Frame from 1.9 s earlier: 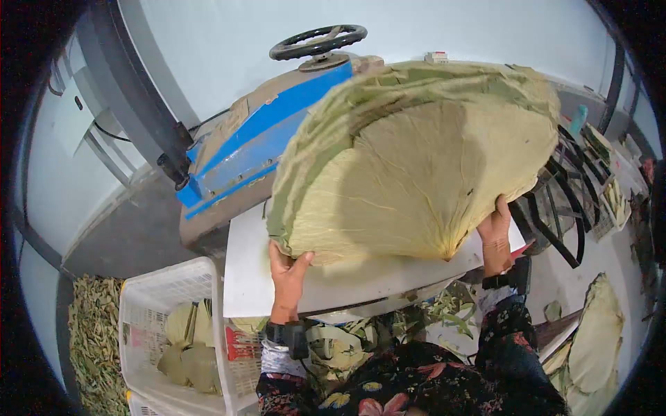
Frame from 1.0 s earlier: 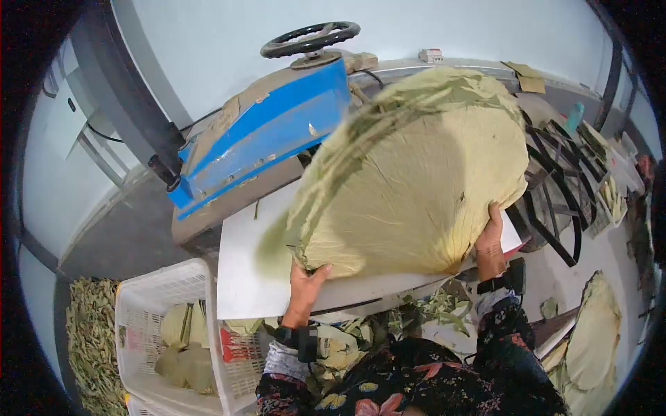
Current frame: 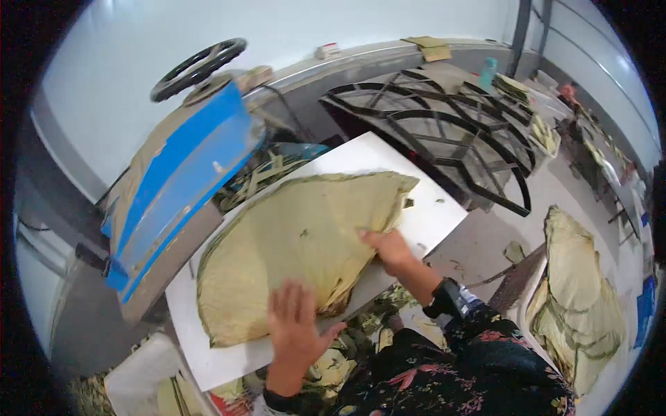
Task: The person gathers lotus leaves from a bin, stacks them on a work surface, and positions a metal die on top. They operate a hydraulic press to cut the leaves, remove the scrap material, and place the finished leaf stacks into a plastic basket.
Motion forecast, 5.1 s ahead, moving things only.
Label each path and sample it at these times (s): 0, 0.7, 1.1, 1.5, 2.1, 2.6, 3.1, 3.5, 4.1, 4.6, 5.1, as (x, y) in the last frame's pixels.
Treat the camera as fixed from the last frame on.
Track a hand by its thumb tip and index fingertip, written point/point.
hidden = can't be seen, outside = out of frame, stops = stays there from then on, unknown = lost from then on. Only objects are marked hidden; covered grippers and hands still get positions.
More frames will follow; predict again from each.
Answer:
stack of dried lotus leaves: (291, 244) (299, 254) (297, 257) (296, 256) (289, 255) (298, 252) stops
black fan-shaped metal die: (466, 158) (463, 157) (450, 145) (424, 139) (272, 252) (289, 237) (289, 235) (274, 243) (273, 255) stops
left hand: (321, 317)/(296, 288) (342, 308)/(317, 282) (343, 309)/(321, 285) (346, 311)/(323, 289) (346, 315)/(323, 290) (345, 306)/(323, 283) (343, 308)/(322, 287) (334, 317)/(314, 297) (339, 336)/(334, 328) (320, 333)/(315, 321) (290, 315)/(303, 313)
right hand: (363, 232)/(360, 229) (487, 130)/(490, 128) (495, 124)/(497, 120) (468, 142)/(458, 132) (306, 264)/(293, 263) (310, 264)/(301, 262) (311, 266)/(304, 264) (308, 279)/(293, 266) (317, 315)/(308, 295) (308, 300)/(308, 286) (301, 286)/(308, 278)

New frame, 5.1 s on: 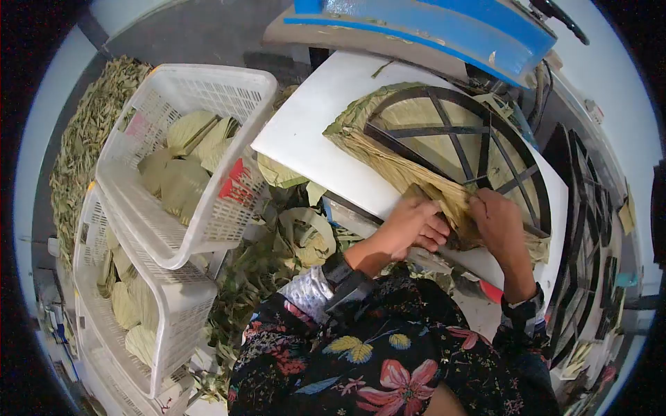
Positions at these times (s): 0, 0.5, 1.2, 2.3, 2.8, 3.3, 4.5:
left hand: (438, 202)/(440, 214) (449, 205)/(453, 210) (450, 208)/(445, 221) (419, 236)/(428, 224) (438, 209)/(442, 225) (445, 208)/(450, 220) (432, 187)/(435, 196)
right hand: (474, 199)/(479, 202) (475, 195)/(479, 198) (455, 218)/(469, 208) (455, 227)/(465, 218) (468, 211)/(476, 206) (460, 217)/(470, 211) (459, 201)/(466, 200)

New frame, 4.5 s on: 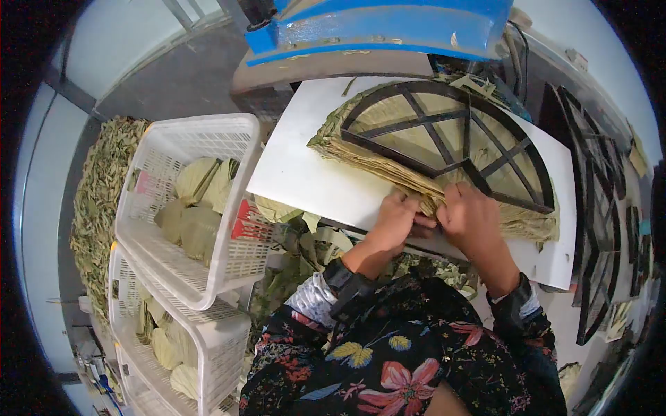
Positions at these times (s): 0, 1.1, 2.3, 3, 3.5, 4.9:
stack of dried lotus leaves: (439, 158) (491, 171) (507, 186) (505, 187) (507, 189) (507, 192)
left hand: (417, 193)/(424, 200) (500, 232)/(518, 198) (506, 219)/(518, 197) (498, 211)/(516, 193) (493, 239)/(520, 192) (500, 211)/(517, 196)
right hand: (445, 201)/(453, 198) (508, 262)/(517, 248) (510, 257)/(524, 240) (513, 257)/(519, 244) (513, 259)/(519, 243) (513, 253)/(516, 237)

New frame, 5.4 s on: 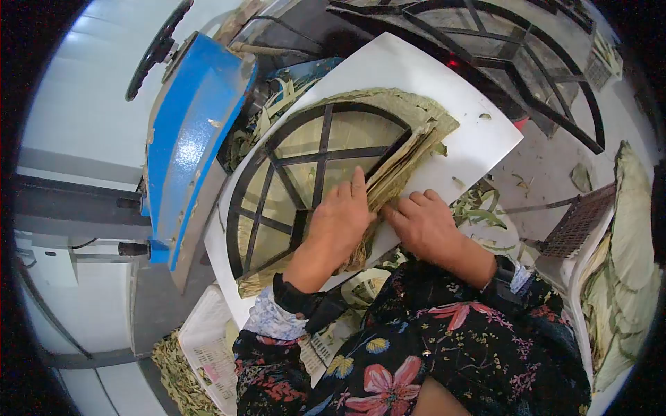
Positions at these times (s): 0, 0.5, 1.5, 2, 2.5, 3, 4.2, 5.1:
stack of dried lotus leaves: (333, 187) (336, 185) (330, 179) (331, 175) (333, 181) (335, 176) (387, 134) (387, 134)
blue press swing arm with handwheel: (193, 148) (193, 148) (193, 148) (193, 148) (193, 148) (193, 148) (193, 163) (206, 195)
left hand: (361, 207)/(354, 170) (350, 201)/(347, 167) (347, 191)/(346, 162) (366, 196)/(346, 155) (360, 203)/(352, 165) (357, 202)/(353, 163) (126, 250)/(128, 252) (143, 314)/(148, 296)
right hand: (401, 228)/(386, 213) (399, 220)/(382, 201) (397, 210)/(387, 191) (400, 209)/(386, 186) (401, 209)/(390, 193) (410, 211)/(400, 196) (351, 267)/(331, 257) (321, 298)/(287, 276)

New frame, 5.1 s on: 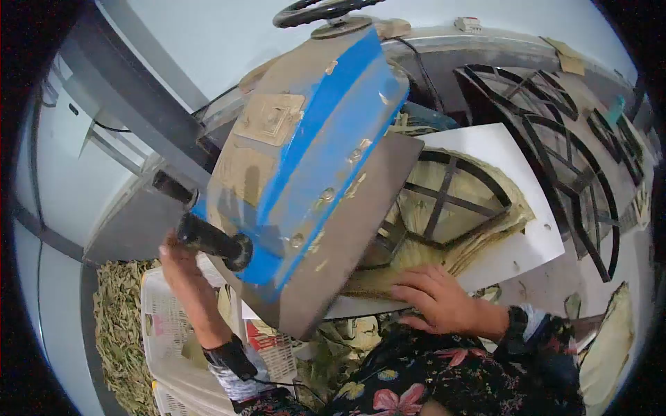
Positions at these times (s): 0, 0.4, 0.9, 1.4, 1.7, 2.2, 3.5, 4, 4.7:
blue press swing arm with handwheel: (307, 166) (331, 170) (342, 165) (338, 169) (334, 163) (371, 165) (415, 155) (358, 168) (287, 119)
left hand: (165, 243)/(177, 225) (157, 206)/(177, 195) (179, 218)/(189, 209) (190, 222)/(199, 212) (186, 223)/(196, 212) (241, 238)/(269, 210) (391, 239)/(403, 228) (194, 233)/(200, 217) (392, 303)/(398, 271)
right hand: (404, 317)/(393, 286) (290, 256)/(274, 224) (340, 240)/(328, 254) (344, 243)/(333, 256) (352, 243)/(337, 253) (550, 171)/(509, 190) (565, 147)/(548, 160) (458, 264)/(444, 209) (488, 177)/(506, 163)

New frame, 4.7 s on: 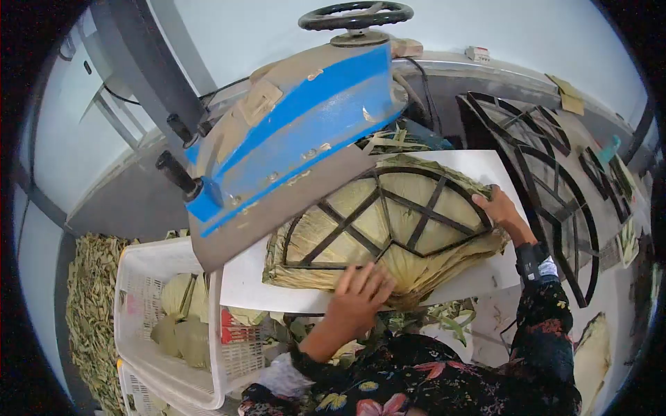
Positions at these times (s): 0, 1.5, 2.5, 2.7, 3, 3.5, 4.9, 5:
stack of dried lotus leaves: (385, 227) (385, 227) (385, 227) (385, 227) (410, 246) (407, 245) (339, 267) (337, 287)
black fan-shaped metal die: (387, 216) (383, 217) (397, 228) (504, 184) (586, 179) (592, 213) hidden hidden
left hand: (373, 303)/(382, 271) (336, 337)/(337, 322) (390, 272)/(409, 256) (458, 336)/(483, 311) (445, 298)/(452, 269) (443, 284)/(446, 270) (305, 338)/(322, 312) (303, 344)/(315, 320)
right hand: (475, 197)/(493, 187) (409, 225)/(407, 202) (436, 230)/(443, 223) (533, 203)/(538, 201) (606, 209)/(609, 214) (605, 236)/(606, 233) (350, 225)/(345, 209) (343, 245)/(340, 230)

